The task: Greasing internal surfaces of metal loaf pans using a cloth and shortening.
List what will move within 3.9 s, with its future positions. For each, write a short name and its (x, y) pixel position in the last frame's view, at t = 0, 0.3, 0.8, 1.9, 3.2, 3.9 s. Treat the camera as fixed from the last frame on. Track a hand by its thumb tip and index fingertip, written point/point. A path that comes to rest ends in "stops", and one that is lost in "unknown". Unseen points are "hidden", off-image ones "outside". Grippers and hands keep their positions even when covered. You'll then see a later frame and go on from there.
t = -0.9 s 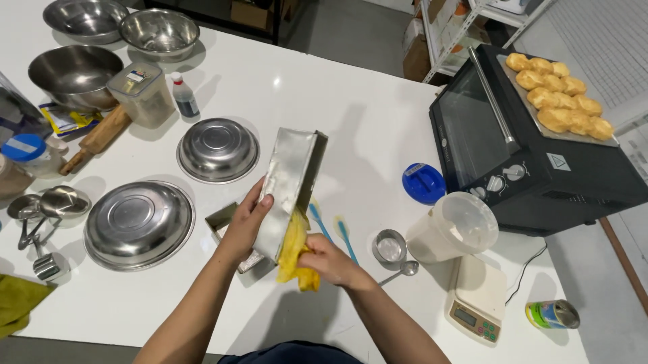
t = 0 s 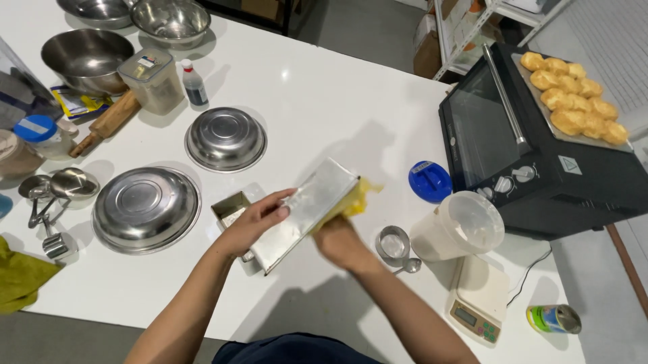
long metal loaf pan: (306, 214) (298, 201) (281, 218) (296, 224) (338, 189) (409, 166)
short metal loaf pan: (234, 220) (234, 220) (234, 220) (240, 228) (306, 185) (382, 157)
yellow cloth: (349, 204) (315, 242) (359, 259) (373, 303) stops
left hand: (287, 212)/(296, 193) (278, 199)/(283, 194) (251, 214)/(275, 216) (244, 255)/(222, 243) (290, 208)/(289, 193) (342, 182)/(332, 174)
right hand: (315, 227)/(308, 218) (324, 261)/(305, 254) (384, 240)/(364, 235) (323, 240)/(318, 226) (355, 220)/(356, 211) (403, 210)/(407, 204)

